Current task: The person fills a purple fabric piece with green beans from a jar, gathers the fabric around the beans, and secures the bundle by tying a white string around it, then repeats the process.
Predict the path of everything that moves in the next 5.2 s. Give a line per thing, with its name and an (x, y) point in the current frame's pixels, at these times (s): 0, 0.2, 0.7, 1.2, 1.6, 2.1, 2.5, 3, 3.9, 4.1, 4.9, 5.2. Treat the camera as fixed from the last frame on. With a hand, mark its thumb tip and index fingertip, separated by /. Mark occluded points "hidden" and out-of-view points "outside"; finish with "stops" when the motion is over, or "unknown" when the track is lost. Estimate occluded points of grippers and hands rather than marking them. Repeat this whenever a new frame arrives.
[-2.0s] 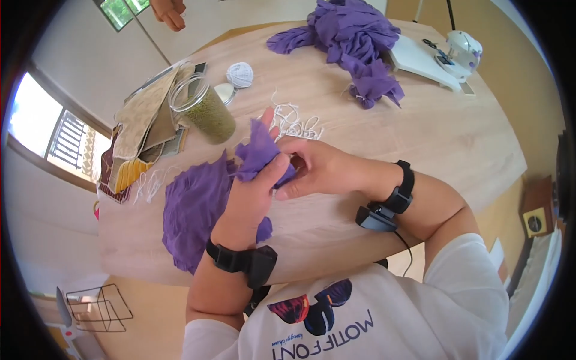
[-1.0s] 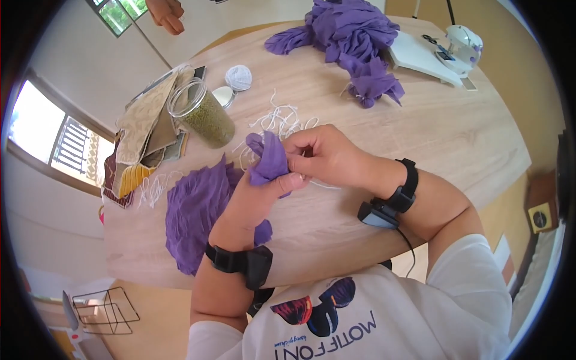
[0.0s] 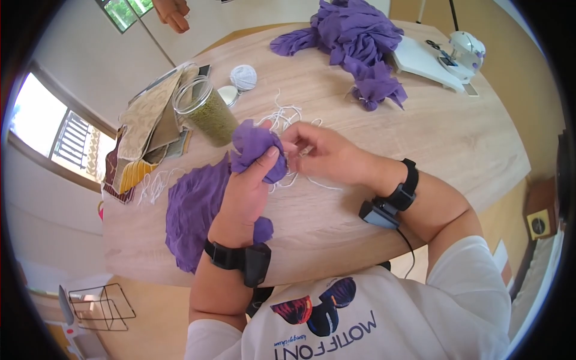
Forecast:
small purple fabric bundle: (261, 151) (272, 156) (277, 156) (266, 160) (277, 153) (263, 189) (271, 216) (276, 218) (265, 186) (265, 183) (287, 174) (283, 163)
short white string: hidden hidden hidden hidden hidden hidden hidden hidden (315, 161) (315, 153) (274, 152) (272, 149)
left hand: (276, 151)/(274, 127) (289, 156)/(279, 127) (291, 158)/(293, 136) (267, 148)/(282, 166) (243, 152)/(246, 134) (290, 223)/(290, 192) (287, 255)/(292, 239) (291, 252)/(293, 240) (260, 192)/(251, 196) (261, 188)/(249, 194) (278, 148)/(288, 157) (272, 150)/(285, 157)
right hand: (290, 167)/(279, 151) (283, 200)/(267, 179) (282, 194)/(273, 189) (279, 186)/(285, 205) (288, 172)/(299, 191) (290, 213)/(300, 223) (312, 254)/(323, 252) (319, 248)/(328, 248) (322, 164)/(318, 159) (314, 146)/(313, 142) (293, 158)/(283, 151) (291, 158)/(282, 149)

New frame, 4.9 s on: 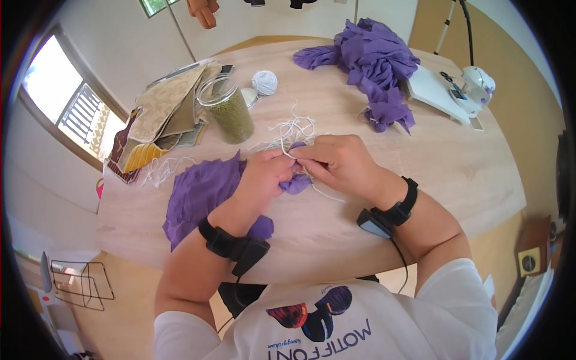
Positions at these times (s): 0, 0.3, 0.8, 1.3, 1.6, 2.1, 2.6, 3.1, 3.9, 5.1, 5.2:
small purple fabric bundle: (297, 178) (295, 167) (281, 157) (309, 184) (306, 186) (295, 181) (290, 190) (298, 196) (294, 183) (290, 187) (290, 187)
short white string: (289, 155) (287, 153) (283, 153) (305, 164) (303, 167) (300, 173) (298, 174) (299, 171) (292, 164) (298, 162) (298, 162)
left hand: (292, 153)/(300, 162) (287, 154)/(297, 162) (269, 145)/(280, 153) (301, 180)/(301, 187) (297, 183)/(292, 184) (299, 185)/(296, 171) (294, 177)/(295, 176) (304, 184)/(302, 185) (292, 164)/(296, 173) stops
right hand: (305, 163)/(298, 156) (303, 163)/(296, 154) (298, 159)/(294, 153) (305, 161)/(299, 165) (304, 165)/(306, 173) (303, 162)/(308, 171) (305, 171)/(307, 171) (307, 177)/(285, 165) (309, 165)/(306, 162) (308, 149)/(309, 154) (308, 150)/(309, 156)

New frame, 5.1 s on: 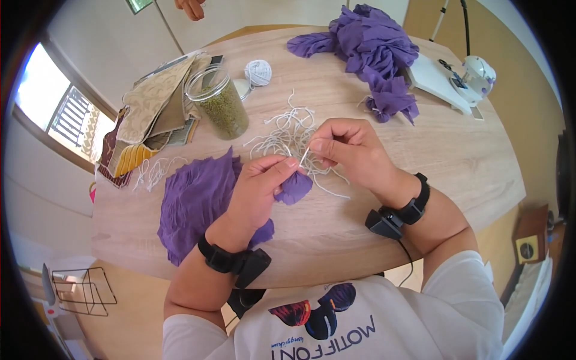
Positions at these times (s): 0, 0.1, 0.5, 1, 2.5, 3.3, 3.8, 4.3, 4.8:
small purple fabric bundle: (293, 188) (293, 188) (289, 182) (285, 176) (307, 186) (308, 187) (311, 194) stops
short white string: (301, 160) (301, 160) (294, 159) (287, 163) (304, 184) (298, 185) (302, 190) (310, 192) (310, 189)
left hand: (292, 161)/(302, 172) (293, 161)/(303, 171) (289, 164)/(293, 160) (282, 165)/(285, 156) (290, 176)/(299, 167) (288, 177)/(298, 170) (293, 180)/(305, 174) (298, 185)/(308, 182) (299, 181)/(304, 179)
right hand: (313, 145)/(314, 151) (313, 147)/(314, 153) (316, 152)/(316, 154) (319, 176)/(316, 176) (309, 172)/(301, 169) (313, 177)/(312, 176) (311, 184)/(308, 180) (316, 189)/(314, 185) (317, 180)/(316, 183)

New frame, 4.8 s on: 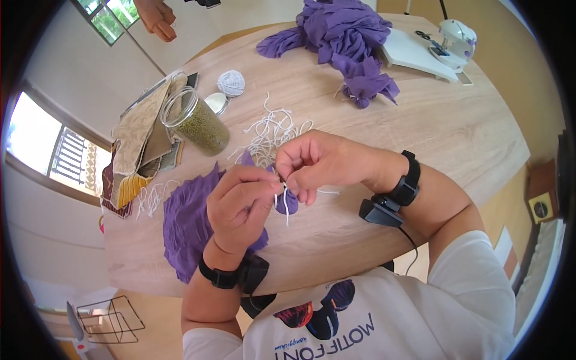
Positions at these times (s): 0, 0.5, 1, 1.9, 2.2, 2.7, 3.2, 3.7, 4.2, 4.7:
small purple fabric bundle: (286, 202) (274, 143) (269, 146) (271, 152) (282, 164) (279, 177) (267, 156) (259, 152) (229, 158) (235, 159)
short white string: (284, 194) (272, 170) (266, 169) (261, 180) (264, 187) (280, 192) (275, 177) (278, 180) (250, 168) (252, 175)
left hand: (273, 188)/(276, 186) (256, 175)/(253, 173) (246, 162)/(252, 161) (283, 180)/(282, 168) (287, 183)/(294, 184) (274, 175)/(296, 180) (264, 173)/(283, 169) (266, 168)/(272, 151) (230, 156)/(253, 134) (237, 159)/(258, 150)
right hand: (289, 185)/(290, 188) (288, 170)/(290, 165) (280, 170)/(283, 165) (278, 173)/(266, 150) (275, 163)/(273, 161) (272, 173)/(271, 171) (277, 136)/(281, 140) (278, 173)/(286, 168) (267, 179)/(261, 165) (270, 185)/(270, 174)

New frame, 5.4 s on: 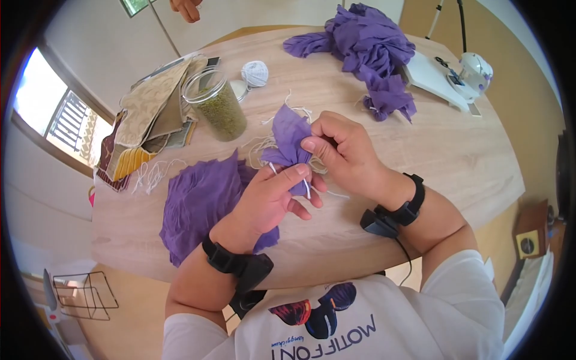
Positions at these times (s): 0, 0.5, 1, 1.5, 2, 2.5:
small purple fabric bundle: (291, 148) (278, 142) (283, 138) (285, 136) (290, 131) (296, 135)
short white string: (305, 184) (294, 158) (295, 154) (302, 155) stops
left hand: (302, 165)/(316, 174) (281, 152)/(299, 146) (284, 161)/(277, 172) (300, 169)/(289, 169) (297, 169)/(296, 171) (286, 161)/(289, 171)
right hand: (307, 141)/(315, 145) (300, 162)/(306, 158) (307, 155)/(306, 150) (310, 148)/(311, 148) (309, 148)/(310, 149) (310, 154)/(328, 150)

